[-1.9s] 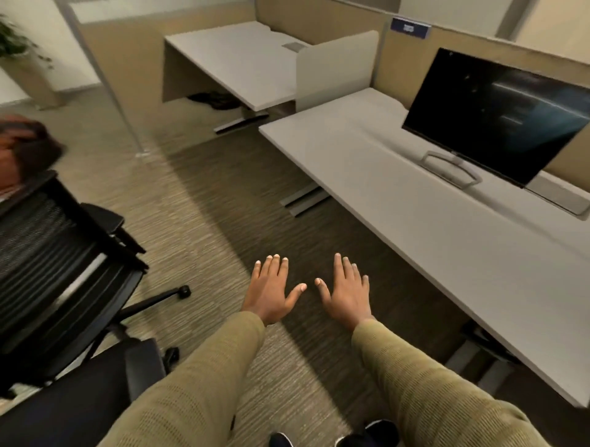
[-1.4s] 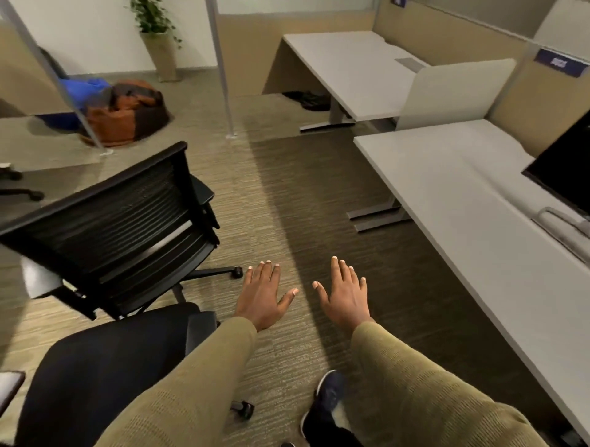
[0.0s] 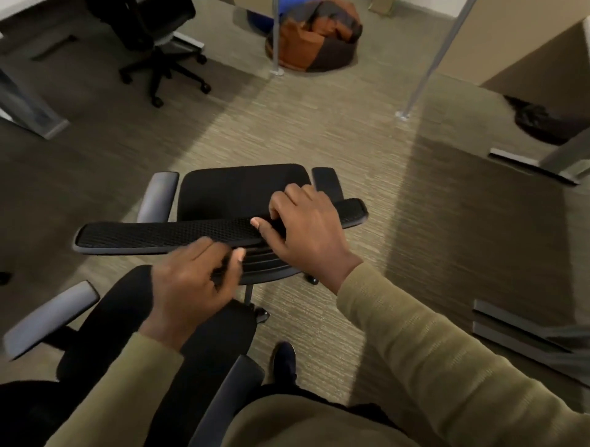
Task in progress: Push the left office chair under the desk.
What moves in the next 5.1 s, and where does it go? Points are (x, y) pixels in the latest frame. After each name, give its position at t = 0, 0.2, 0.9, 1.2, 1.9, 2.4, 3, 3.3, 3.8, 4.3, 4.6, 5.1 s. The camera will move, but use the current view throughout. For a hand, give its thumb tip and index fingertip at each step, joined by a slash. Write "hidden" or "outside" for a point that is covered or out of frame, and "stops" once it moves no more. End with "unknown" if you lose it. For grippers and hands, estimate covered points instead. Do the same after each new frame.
black mesh-back office chair: (235, 221) (237, 223) (260, 203) (295, 186) (393, 165) (449, 151) (496, 121) (514, 113) (539, 95) (549, 79) (551, 70) (549, 68)
left hand: (235, 247)/(227, 258) (184, 222)/(170, 233) (239, 166)/(227, 176) (299, 144)/(282, 154) (428, 108)/(408, 116) (499, 80)/(473, 88) (544, 42)/(519, 53) (564, 31)/(539, 41) (586, 12)/(569, 19) outside/(587, 7) outside/(589, 1) outside/(585, 4)
right hand: (259, 215)/(281, 216) (243, 213)/(270, 216) (293, 176)/(316, 187) (345, 150)/(361, 164) (474, 118)/(480, 137) (535, 93)/(541, 116) (573, 53)/(574, 79) outside outside outside outside outside

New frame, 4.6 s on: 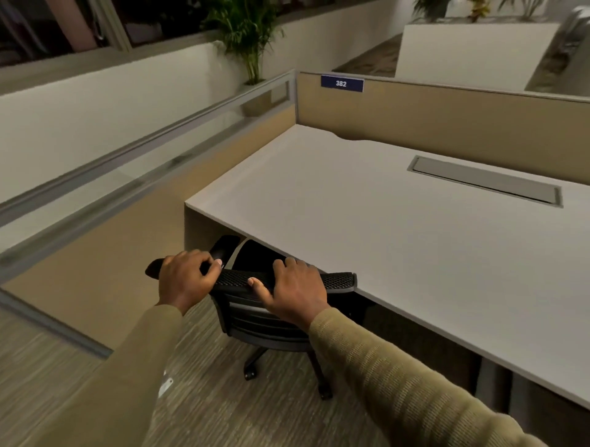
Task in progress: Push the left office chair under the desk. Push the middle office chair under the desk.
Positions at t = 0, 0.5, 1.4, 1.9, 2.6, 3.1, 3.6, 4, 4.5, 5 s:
black mesh-back office chair: (267, 313) (271, 311) (320, 340) stops
left hand: (217, 260)/(210, 273) (218, 264)/(208, 277) outside outside unknown
right hand: (253, 278)/(281, 273) (258, 284)/(287, 282) outside outside unknown

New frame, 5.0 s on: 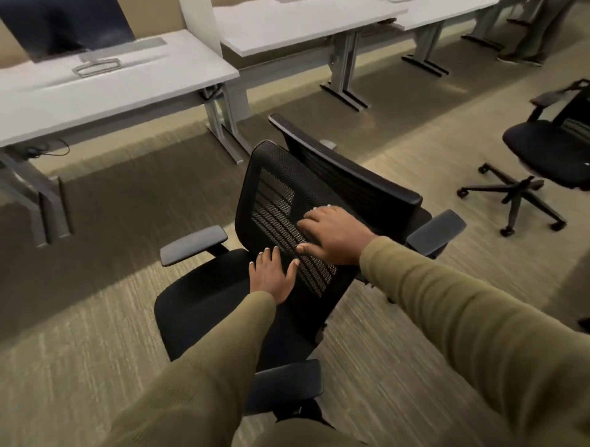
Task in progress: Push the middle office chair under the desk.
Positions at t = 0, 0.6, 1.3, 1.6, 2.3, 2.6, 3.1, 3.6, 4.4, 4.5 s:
black mesh-back office chair: (258, 281) (261, 272) (251, 284) (225, 289) (146, 275) (136, 245) (117, 204) (99, 175) (78, 158) (77, 158)
left hand: (295, 260)/(275, 247) (340, 213)/(307, 200) (337, 221)/(296, 202) (296, 251)/(264, 218) (114, 265)/(96, 241) (92, 216)/(63, 203) (57, 150)/(47, 162) (29, 114)/(29, 130) outside/(4, 109) outside
right hand: (298, 247)/(300, 224) (312, 193)/(308, 187) (316, 199)/(275, 190) (286, 211)/(255, 197) (157, 225)/(154, 206) (121, 196)/(128, 176) (84, 140)/(94, 123) (52, 108)/(67, 90) (22, 93)/(43, 79) (19, 94)/(39, 79)

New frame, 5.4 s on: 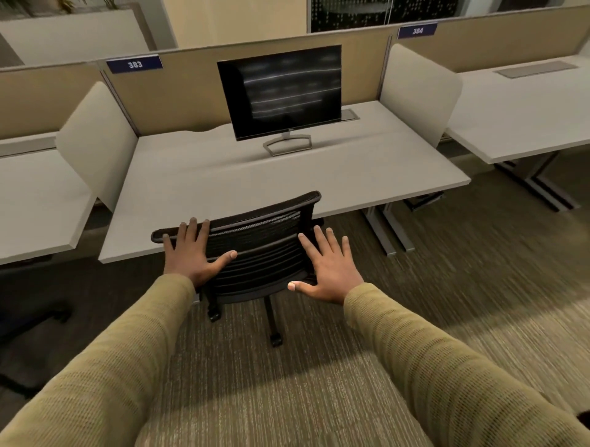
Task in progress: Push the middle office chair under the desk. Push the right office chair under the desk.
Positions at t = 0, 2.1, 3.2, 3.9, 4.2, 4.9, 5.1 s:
left hand: (234, 251)/(206, 221) outside outside outside outside outside outside

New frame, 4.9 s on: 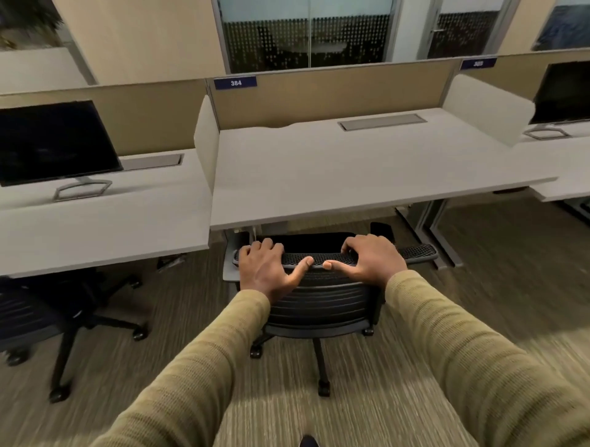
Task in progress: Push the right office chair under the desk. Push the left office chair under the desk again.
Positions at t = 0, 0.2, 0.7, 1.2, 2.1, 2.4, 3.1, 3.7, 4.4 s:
black mesh-back office chair: (318, 290) (321, 267) (342, 242) (350, 238) (342, 245) (342, 245) hidden hidden hidden
left hand: (309, 256)/(280, 258) (325, 239)/(297, 234) (356, 206)/(330, 204) (363, 207)/(335, 206) (304, 205)/(280, 199) (221, 229)/(196, 224) outside outside outside
right hand: (326, 258)/(345, 252) (336, 223)/(353, 226) (363, 185)/(376, 194) (369, 190)/(384, 197) (312, 190)/(321, 188) (226, 219)/(238, 212) outside outside outside

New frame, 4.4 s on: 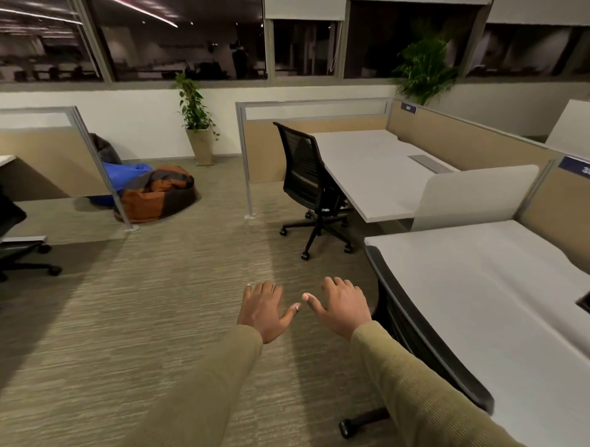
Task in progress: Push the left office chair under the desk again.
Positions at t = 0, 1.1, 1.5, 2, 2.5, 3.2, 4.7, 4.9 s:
black mesh-back office chair: (313, 184) (313, 184) (313, 184) (284, 139) (291, 142) (279, 141) (273, 148) (285, 150)
left hand: (296, 300)/(280, 287) (271, 183)/(263, 182) (264, 158)/(259, 159) (270, 134)/(267, 136) (287, 125)/(285, 126) (281, 127)/(275, 133) (283, 131)/(279, 137) (296, 133)/(292, 138)
right hand: (304, 290)/(324, 287) (276, 173)/(287, 176) (270, 150)/(280, 152) (283, 125)/(292, 126) (294, 128)/(304, 134) (293, 135)/(301, 145) (287, 139)/(287, 151) (301, 142)/(302, 152)

